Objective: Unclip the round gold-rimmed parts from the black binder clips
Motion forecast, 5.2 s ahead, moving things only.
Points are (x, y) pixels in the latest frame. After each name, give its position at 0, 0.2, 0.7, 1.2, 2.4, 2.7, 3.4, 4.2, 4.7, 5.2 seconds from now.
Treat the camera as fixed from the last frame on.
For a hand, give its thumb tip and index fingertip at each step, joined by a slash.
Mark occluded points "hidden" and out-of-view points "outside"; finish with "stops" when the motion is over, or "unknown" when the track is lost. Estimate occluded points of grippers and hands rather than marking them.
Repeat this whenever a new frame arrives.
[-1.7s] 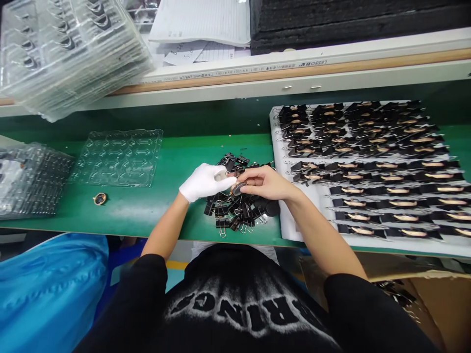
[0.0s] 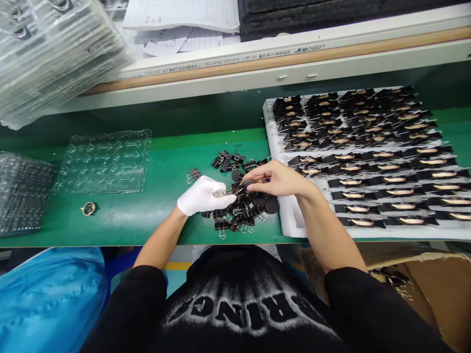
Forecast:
gold-rimmed round case with black disc: (249, 184) (249, 183) (247, 167) (238, 174) (244, 166) (243, 169) (242, 188) (229, 172) (238, 170) (268, 202)
black binder clip: (239, 189) (239, 188) (245, 158) (240, 168) (247, 155) (245, 157) (248, 185) (245, 170) (249, 169) (302, 214)
black binder clip: (194, 175) (194, 175) (199, 175) (226, 173) (236, 175) (236, 177) (231, 187) (217, 173) (230, 184) (246, 199)
left hand: (234, 196)/(213, 200) (233, 197)/(215, 200) (201, 171)/(188, 184) (227, 177)/(215, 177) (233, 184)/(221, 195) (234, 184)/(222, 198) (228, 176)/(223, 205) (219, 179)/(221, 173) unknown
right hand: (247, 189)/(240, 186) (245, 190)/(240, 185) (244, 172)/(242, 161) (232, 184)/(237, 172) (237, 164)/(247, 156) (234, 166)/(244, 158) (238, 195)/(246, 183) (229, 183)/(229, 169) (234, 186)/(237, 172) (281, 220)/(290, 197)

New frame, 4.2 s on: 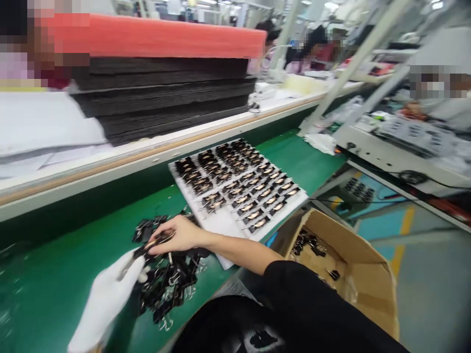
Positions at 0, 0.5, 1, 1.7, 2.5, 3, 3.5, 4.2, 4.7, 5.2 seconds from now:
gold-rimmed round case with black disc: (152, 245) (155, 242) (193, 256) (220, 215) (224, 218) (222, 216) hidden hidden hidden hidden
gold-rimmed round case: outside outside outside outside outside outside outside (99, 310) (122, 252) (120, 252)
black binder clip: (163, 237) (164, 236) (215, 253) (229, 211) (229, 219) hidden hidden hidden hidden hidden
black binder clip: (141, 252) (157, 258) (175, 265) (214, 218) (218, 221) (217, 221) hidden hidden hidden hidden
right hand: (147, 262)/(148, 244) (152, 263)/(153, 245) (201, 272)/(198, 246) (235, 242)/(234, 243) (237, 245)/(233, 244) (222, 216)/(226, 214) unknown

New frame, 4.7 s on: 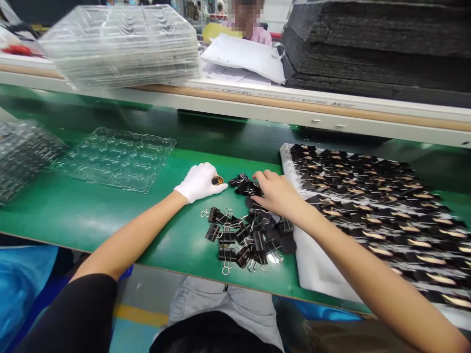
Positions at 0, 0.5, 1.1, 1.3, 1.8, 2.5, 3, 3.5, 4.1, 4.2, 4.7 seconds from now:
gold-rimmed round case: (217, 181) (217, 180) (252, 174) (252, 170) (265, 174) (280, 174) (273, 182) (275, 188) (286, 172) stops
black round disc: hidden hidden (265, 176) (267, 177) (259, 181) (274, 176) (268, 185) (266, 192) (282, 175) stops
black binder clip: hidden hidden hidden hidden hidden (241, 180) (243, 179) (249, 187) (264, 181) (266, 181) (268, 181)
left hand: (226, 185)/(212, 182) (227, 186)/(215, 176) (258, 180)/(259, 168) (252, 175)/(257, 162) (250, 174)/(260, 164) (249, 185)/(230, 180) (250, 164)/(241, 178) (256, 192)/(227, 191) (257, 182)/(242, 194) (258, 183)/(244, 195) (260, 182)/(249, 195)
right hand: (254, 195)/(256, 183) (248, 201)/(255, 200) (260, 180)/(262, 168) (264, 180)/(263, 168) (260, 184)/(266, 168) (274, 174)/(275, 178) (269, 183)/(264, 182) (264, 195)/(258, 189) (281, 173)/(278, 174) stops

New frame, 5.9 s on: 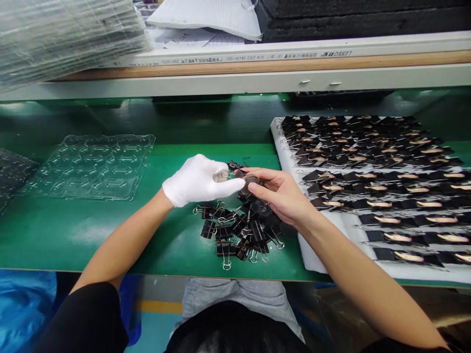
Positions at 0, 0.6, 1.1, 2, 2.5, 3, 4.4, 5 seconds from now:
gold-rimmed round case: (251, 181) (267, 178) (267, 183) (258, 178) (261, 179) (270, 200) (344, 220) hidden
black round disc: (252, 183) (267, 179) (267, 184) (258, 182) (260, 183) (268, 206) hidden hidden
black binder clip: hidden (281, 177) (280, 183) (274, 182) (275, 182) (287, 207) (361, 221) hidden
black binder clip: (236, 176) (250, 178) (254, 187) (244, 180) (248, 178) (254, 199) (324, 218) (324, 218)
left hand: (241, 181)/(212, 185) (239, 180)/(220, 187) (242, 186)/(223, 192) (244, 168)/(235, 181) (247, 168)/(236, 188) (263, 205)/(252, 201) unknown
right hand: (245, 184)/(241, 178) (259, 180)/(258, 177) (257, 188)/(256, 184) (271, 192)/(260, 149) (261, 174)/(261, 178) (280, 209)/(275, 200) (352, 223)/(346, 208) (236, 170)/(240, 164)

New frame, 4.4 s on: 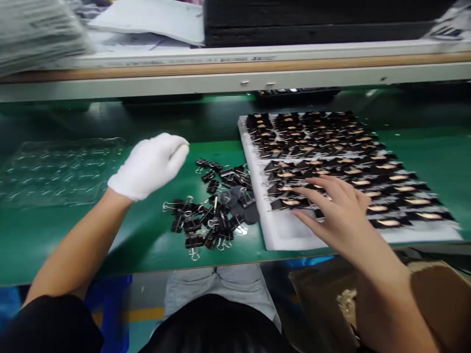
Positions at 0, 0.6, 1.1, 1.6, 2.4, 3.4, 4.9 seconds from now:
gold-rimmed round case: hidden (157, 177) (175, 178) (229, 150) (241, 142) (213, 151) (208, 176)
black round disc: (251, 215) (251, 215) (251, 215) (251, 215) (254, 201) (214, 163) (223, 177)
right hand: (295, 205)/(291, 193) (201, 167)/(206, 162) (181, 179)/(182, 173) (230, 147)/(231, 151) (244, 133)/(240, 140) (221, 150)/(226, 155) (217, 176)/(215, 172)

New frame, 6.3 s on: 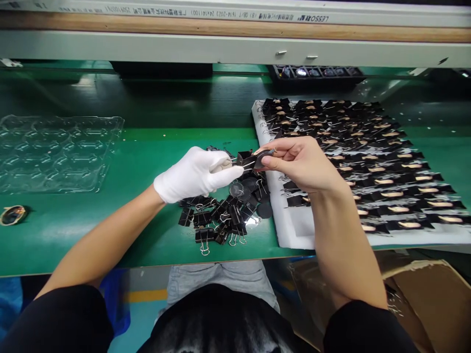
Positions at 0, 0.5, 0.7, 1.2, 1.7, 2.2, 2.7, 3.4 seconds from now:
gold-rimmed round case: (263, 159) (262, 159) (260, 160) (266, 148) (256, 151) (241, 165) (256, 145) (254, 148)
black round disc: (263, 161) (262, 160) (260, 161) (267, 149) (257, 152) (242, 168) (258, 146) (255, 150)
black binder clip: (247, 160) (247, 160) (247, 162) (252, 149) (266, 137) (251, 155) (270, 132) (269, 141)
black binder clip: hidden hidden hidden hidden (218, 159) (235, 146) (233, 144) (242, 155)
left hand: (241, 170)/(217, 181) (239, 168)/(216, 179) (238, 168)/(215, 179) (224, 141)/(222, 157) (212, 155)/(207, 161) (232, 140)/(223, 160) (233, 150)/(202, 166) (234, 161)/(215, 178)
right hand: (258, 160)/(255, 154) (254, 161)/(253, 156) (252, 162)/(251, 157) (259, 147)/(258, 142) (254, 149)/(257, 147) (239, 169)/(240, 154) (253, 147)/(254, 142) (249, 154)/(255, 142)

